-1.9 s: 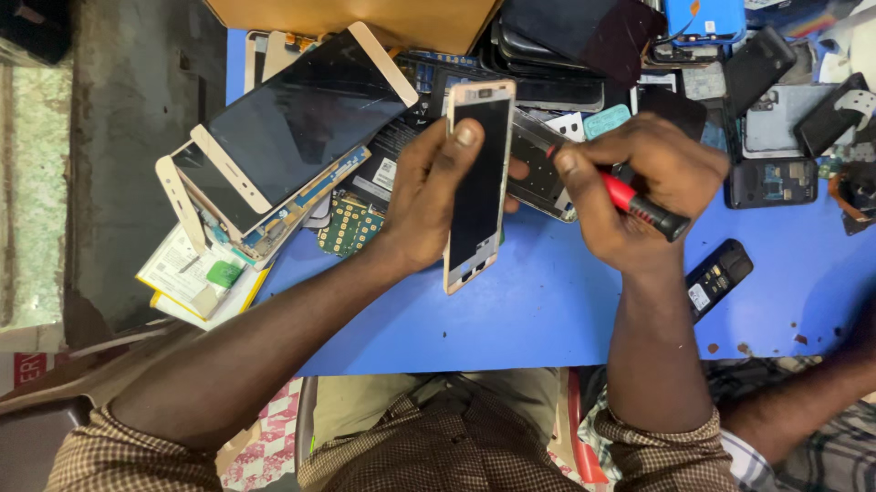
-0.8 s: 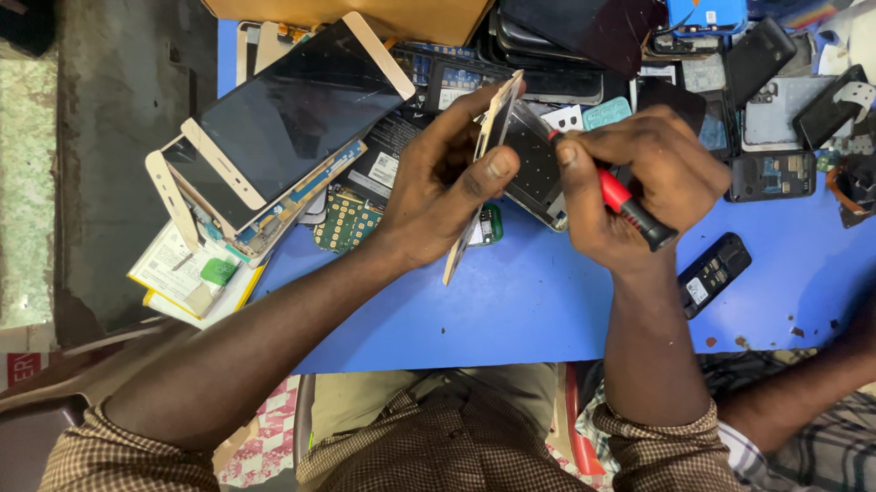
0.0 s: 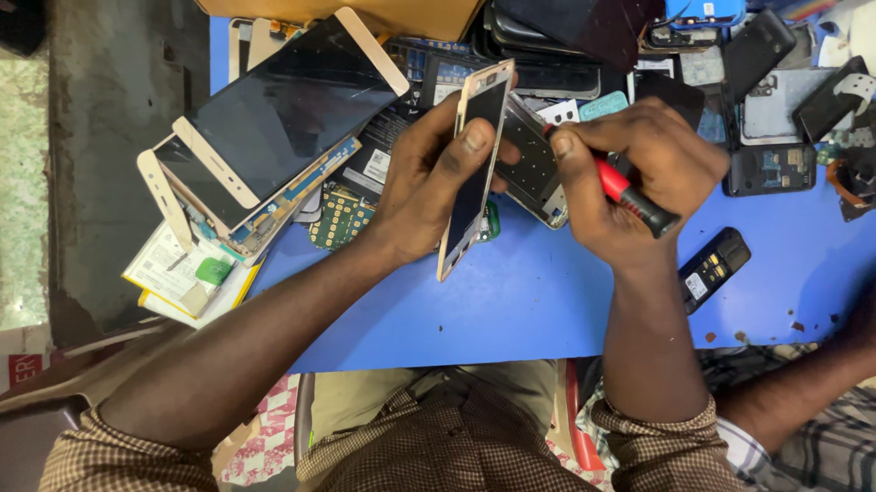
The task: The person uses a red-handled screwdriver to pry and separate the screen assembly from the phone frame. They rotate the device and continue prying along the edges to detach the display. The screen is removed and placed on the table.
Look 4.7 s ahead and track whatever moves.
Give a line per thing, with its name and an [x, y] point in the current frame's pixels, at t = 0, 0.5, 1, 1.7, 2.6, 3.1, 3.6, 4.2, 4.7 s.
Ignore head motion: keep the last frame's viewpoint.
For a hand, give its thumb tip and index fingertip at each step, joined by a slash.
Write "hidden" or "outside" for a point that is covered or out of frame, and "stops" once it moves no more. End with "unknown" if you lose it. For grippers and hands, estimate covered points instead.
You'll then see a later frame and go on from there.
gold-framed phone with black display: [475, 168] [474, 169] [468, 165] [454, 152] [457, 151] [457, 150] [457, 152] [446, 144] [441, 140]
red and black screwdriver: [609, 178] [608, 177] [607, 187] [589, 183] [571, 197] [578, 207] [565, 222] [562, 207] [587, 197]
left hand: [481, 130]/[510, 88] [473, 124]/[506, 96] [465, 120]/[501, 102] [439, 91]/[483, 71] [445, 106]/[490, 78] [435, 135]/[484, 85] [448, 166]/[472, 67] [429, 133]/[470, 76] [411, 107]/[464, 58]
right hand: [561, 131]/[579, 144] [566, 133]/[582, 147] [559, 145]/[575, 155] [541, 157]/[553, 164] [516, 194]/[520, 193] [516, 202]/[520, 204] [509, 213]/[518, 216] [508, 185]/[519, 189] [527, 160]/[533, 151]

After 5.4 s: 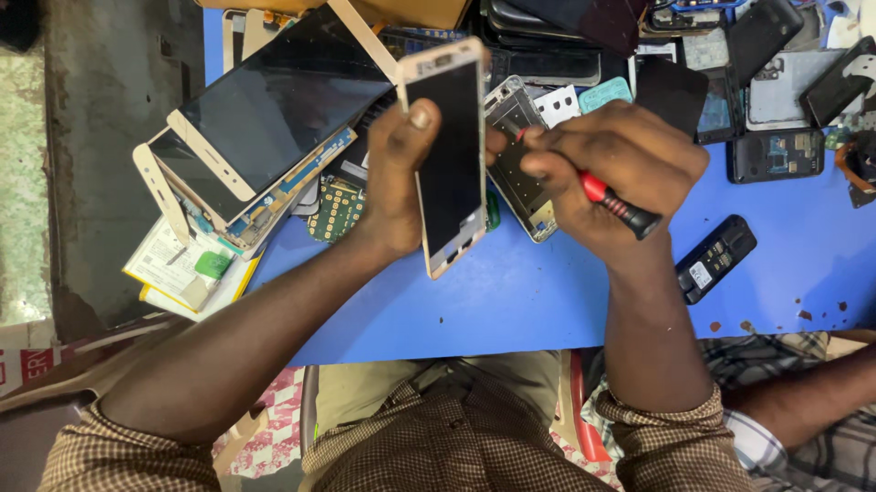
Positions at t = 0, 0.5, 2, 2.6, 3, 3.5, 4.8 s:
gold-framed phone with black display: [448, 157] [463, 169] [469, 161] [474, 169] [481, 178] [477, 175] [460, 175]
red and black screwdriver: [587, 182] [612, 175] [562, 197] [553, 203] [533, 207] [547, 216] [519, 256]
left hand: [424, 101]/[480, 78] [408, 100]/[507, 89] [404, 67]/[523, 85] [407, 80]/[528, 90] [415, 80]/[528, 117] [427, 69]/[539, 108] [417, 62]/[533, 125]
right hand: [517, 159]/[547, 155] [550, 138]/[570, 127] [527, 142]/[538, 130] [507, 159]/[521, 141] [491, 167]/[504, 146] [498, 187]/[514, 170] [464, 237]/[480, 223]

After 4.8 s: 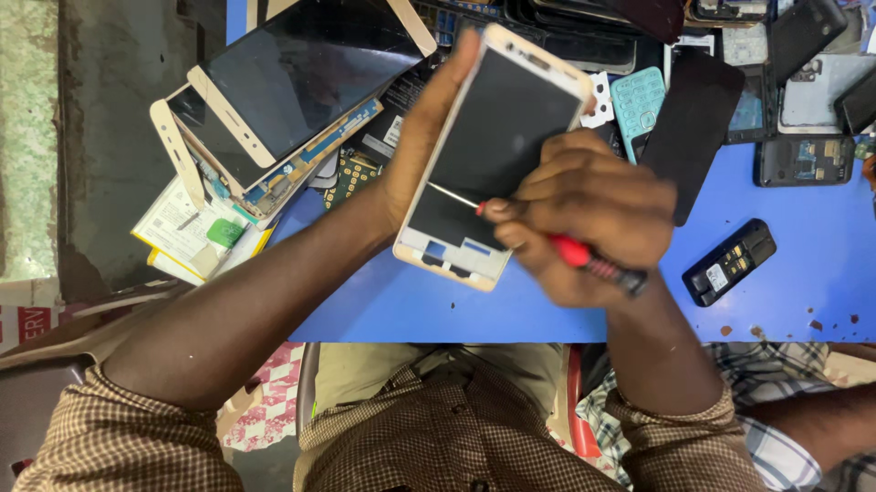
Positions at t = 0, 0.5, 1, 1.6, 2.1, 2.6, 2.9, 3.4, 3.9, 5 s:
gold-framed phone with black display: [494, 156] [482, 143] [478, 136] [490, 163] [496, 166] [543, 295] [556, 288] [504, 234] [542, 198] [492, 133]
red and black screwdriver: [554, 243] [545, 240] [522, 269] [550, 261] [561, 260] [764, 107] [756, 107] [738, 50] [742, 74] [601, 164]
left hand: [461, 30]/[576, 106] [437, 19]/[557, 90] [442, 4]/[557, 89] [497, 55]/[550, 119] [523, 57]/[556, 132] [561, 358]/[598, 254] [566, 347]/[587, 243] [485, 118]/[589, 203] [513, 91]/[600, 148] [423, 43]/[529, 63]
right hand: [498, 220]/[515, 207] [493, 232]/[503, 220] [470, 269]/[483, 260] [492, 270]/[514, 262] [510, 278]/[531, 267] [841, 66]/[771, 98] [823, 61]/[780, 77] [825, 31]/[740, 30] [752, 39]/[736, 30] [575, 123]/[575, 81]

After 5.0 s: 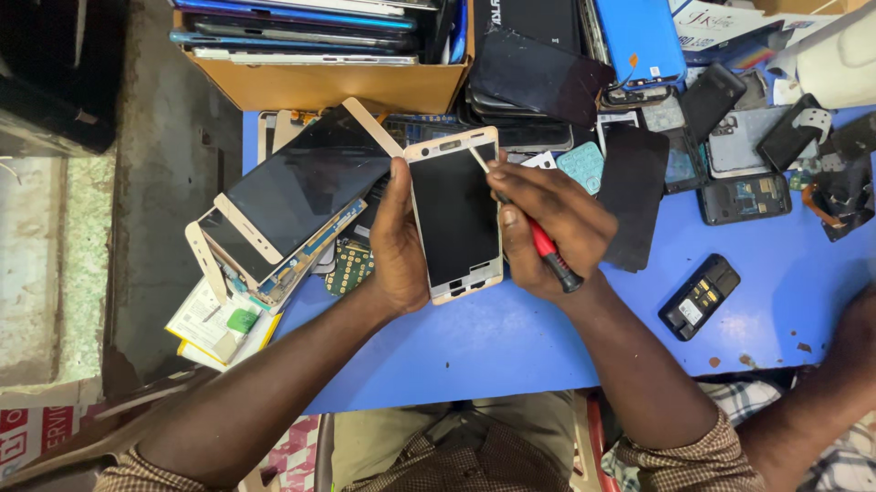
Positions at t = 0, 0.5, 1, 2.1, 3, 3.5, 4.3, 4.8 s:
red and black screwdriver: [534, 230] [535, 231] [524, 234] [496, 244] [491, 248] stops
left hand: [393, 159]/[477, 160] [392, 161]/[473, 157] [382, 168]/[469, 160] [380, 171]/[472, 159] [382, 176]/[464, 162] [387, 178]/[463, 164] [391, 185]/[456, 167] [389, 185]/[456, 167]
right hand: [509, 202]/[502, 174] [508, 202]/[502, 177] [495, 204]/[492, 182] [481, 210]/[472, 193] [476, 206]/[467, 191] [477, 210]/[466, 197] stops

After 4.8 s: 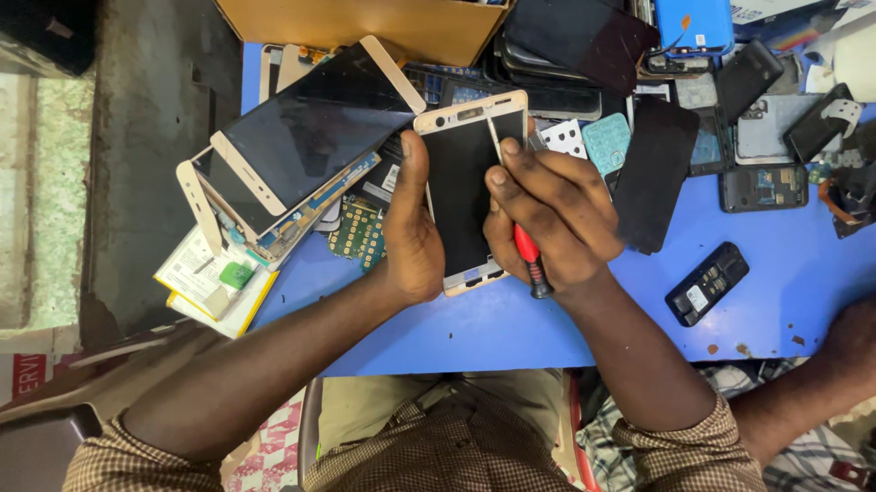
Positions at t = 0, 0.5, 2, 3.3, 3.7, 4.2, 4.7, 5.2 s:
gold-framed phone with black display: [469, 191] [472, 191] [473, 193] [472, 191] [469, 192] [494, 203] stops
red and black screwdriver: [519, 230] [522, 230] [533, 221] [528, 218] [517, 221] [515, 237] [514, 249] [521, 242]
left hand: [403, 144]/[478, 129] [405, 144]/[479, 131] [402, 154]/[465, 128] [404, 150]/[472, 131] [405, 143]/[477, 131] [432, 145]/[496, 131] [438, 147]/[498, 145] [437, 155]/[491, 138]
right hand: [503, 180]/[495, 171] [506, 179]/[502, 173] [515, 171]/[520, 157] [503, 166]/[504, 156] [481, 177]/[487, 168] [472, 200]/[482, 196] [476, 207]/[478, 200] [481, 197]/[486, 191]

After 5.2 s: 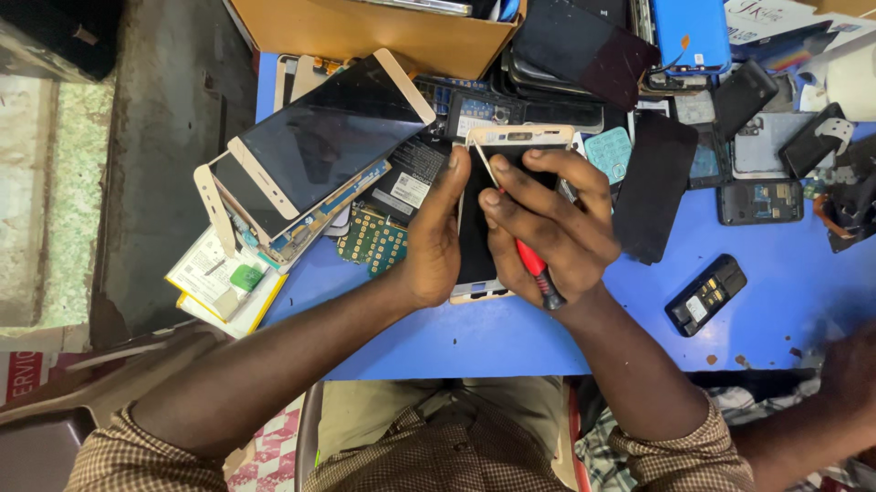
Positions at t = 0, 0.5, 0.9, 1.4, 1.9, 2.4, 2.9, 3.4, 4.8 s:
gold-framed phone with black display: [498, 213] [499, 212] [503, 206] [508, 215] stops
red and black screwdriver: [524, 247] [535, 264] [562, 248] [576, 257] [592, 271] [626, 271] [638, 263] [635, 259] [632, 254]
left hand: [443, 162]/[495, 147] [441, 154]/[505, 152] [442, 155]/[504, 153] [454, 171]/[528, 151] [448, 172]/[532, 154] [459, 188]/[544, 158] [453, 173]/[537, 149] [454, 173]/[539, 149] [452, 182]/[529, 157]
right hand: [485, 202]/[491, 197] [493, 227]/[491, 226] [526, 216]/[531, 201] [541, 223]/[550, 213] [557, 238]/[563, 222] [592, 238]/[591, 225] [609, 227]/[603, 212] [603, 228]/[602, 212] [602, 216]/[596, 208]

